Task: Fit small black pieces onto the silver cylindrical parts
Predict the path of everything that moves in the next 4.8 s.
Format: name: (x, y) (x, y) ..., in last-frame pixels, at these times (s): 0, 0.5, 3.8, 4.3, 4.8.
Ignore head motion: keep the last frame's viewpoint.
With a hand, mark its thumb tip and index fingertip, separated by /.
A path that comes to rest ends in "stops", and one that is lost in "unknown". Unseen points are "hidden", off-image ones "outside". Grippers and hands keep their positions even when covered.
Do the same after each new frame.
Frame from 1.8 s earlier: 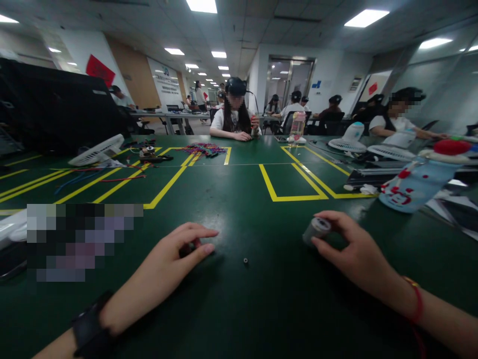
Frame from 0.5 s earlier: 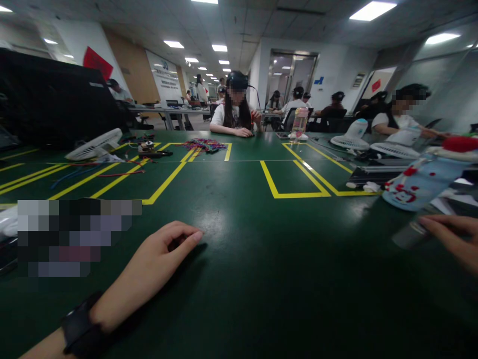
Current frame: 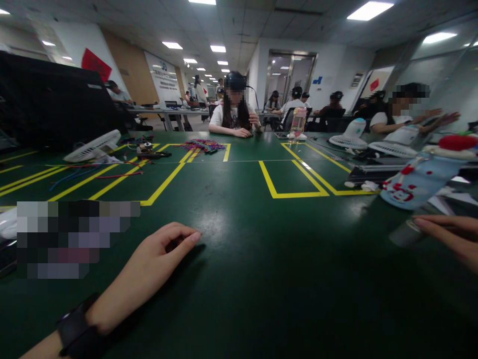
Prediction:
silver cylindrical motor: (406, 233) (354, 226) (367, 227) (258, 249) (261, 248)
small black gear piece: hidden hidden hidden (259, 242) (253, 251)
left hand: (200, 238)/(201, 240) (202, 237)/(203, 241) (193, 243)/(197, 237) (219, 241)/(223, 231) (260, 239)/(266, 239)

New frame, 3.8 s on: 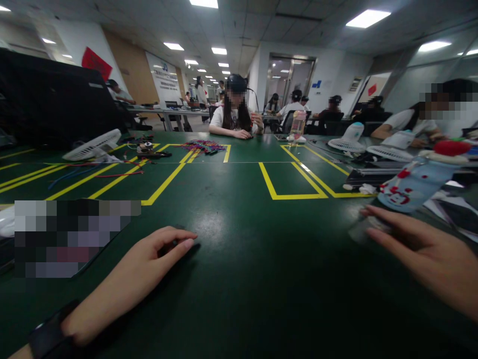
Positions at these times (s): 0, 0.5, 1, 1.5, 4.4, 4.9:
silver cylindrical motor: (364, 228) (259, 249) (261, 248) (268, 252) hidden (257, 258)
small black gear piece: hidden (259, 242) (253, 251) (246, 259) hidden (258, 248)
left hand: (194, 243)/(197, 237) (220, 241)/(224, 231) (261, 239)/(266, 239) (243, 255)/(248, 245) (200, 243)/(203, 239) (246, 249)/(250, 239)
right hand: (357, 236)/(349, 212) (262, 269)/(261, 220) (260, 268)/(260, 226) (273, 261)/(264, 230) unknown

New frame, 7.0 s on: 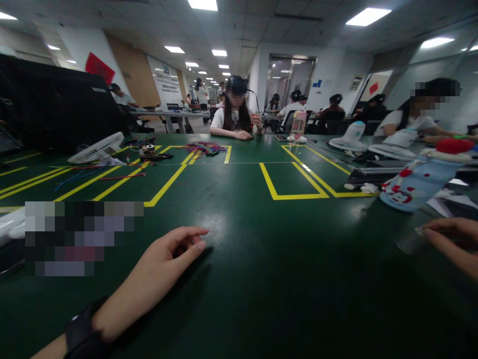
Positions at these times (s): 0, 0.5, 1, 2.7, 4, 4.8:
silver cylindrical motor: (412, 240) (412, 240) (367, 228) (418, 243) (418, 243) (323, 252)

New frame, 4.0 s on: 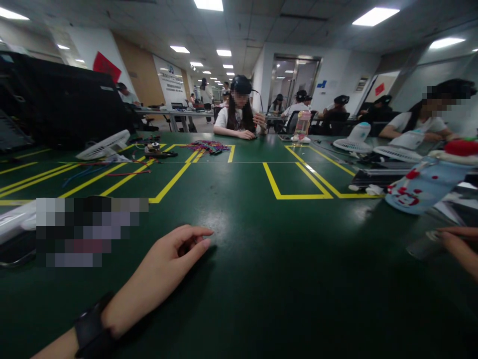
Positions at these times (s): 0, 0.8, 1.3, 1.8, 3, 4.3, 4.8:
silver cylindrical motor: (424, 245) (338, 251) (260, 256) (267, 250) (426, 247) stops
small black gear piece: hidden hidden hidden (255, 238) (249, 263) hidden hidden
left hand: (211, 242)/(212, 235) (213, 242)/(213, 235) (212, 243)/(214, 238) (259, 239)/(263, 241) (199, 240)/(204, 233) (200, 238)/(203, 237) (201, 239)/(204, 237)

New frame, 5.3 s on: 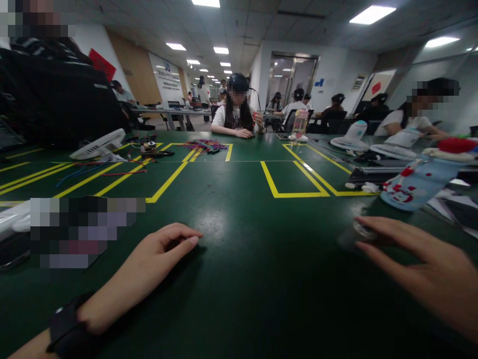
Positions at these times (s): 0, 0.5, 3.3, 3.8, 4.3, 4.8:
silver cylindrical motor: (331, 247) (257, 250) (410, 239) (410, 239) (329, 247) (260, 254)
left hand: (200, 239)/(203, 238) (235, 244)/(240, 234) (197, 245)/(201, 234) (199, 245)/(202, 234) (198, 246)/(203, 235) (226, 245)/(230, 236)

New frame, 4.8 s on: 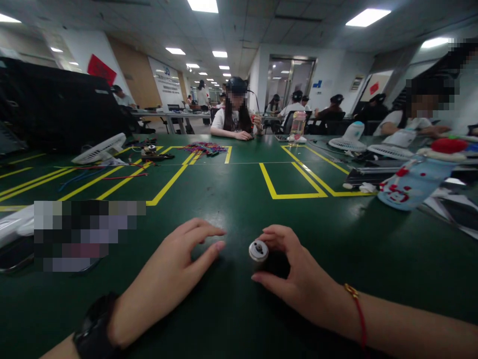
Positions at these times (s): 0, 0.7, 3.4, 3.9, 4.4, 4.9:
silver cylindrical motor: (258, 254) (270, 253) (360, 226) (259, 248) (264, 251) (377, 239)
small black gear piece: (258, 247) (251, 245) hidden (261, 241) (256, 249) (252, 258)
left hand: (225, 245)/(229, 237) (253, 244)/(256, 246) (197, 238)/(200, 240) (238, 240)/(245, 234) (252, 255)/(257, 255) (192, 235)/(199, 227)
right hand: (259, 277)/(262, 235) (272, 272)/(268, 240) (366, 237)/(366, 209) (262, 269)/(261, 221) (266, 270)/(258, 242) (371, 247)/(373, 223)

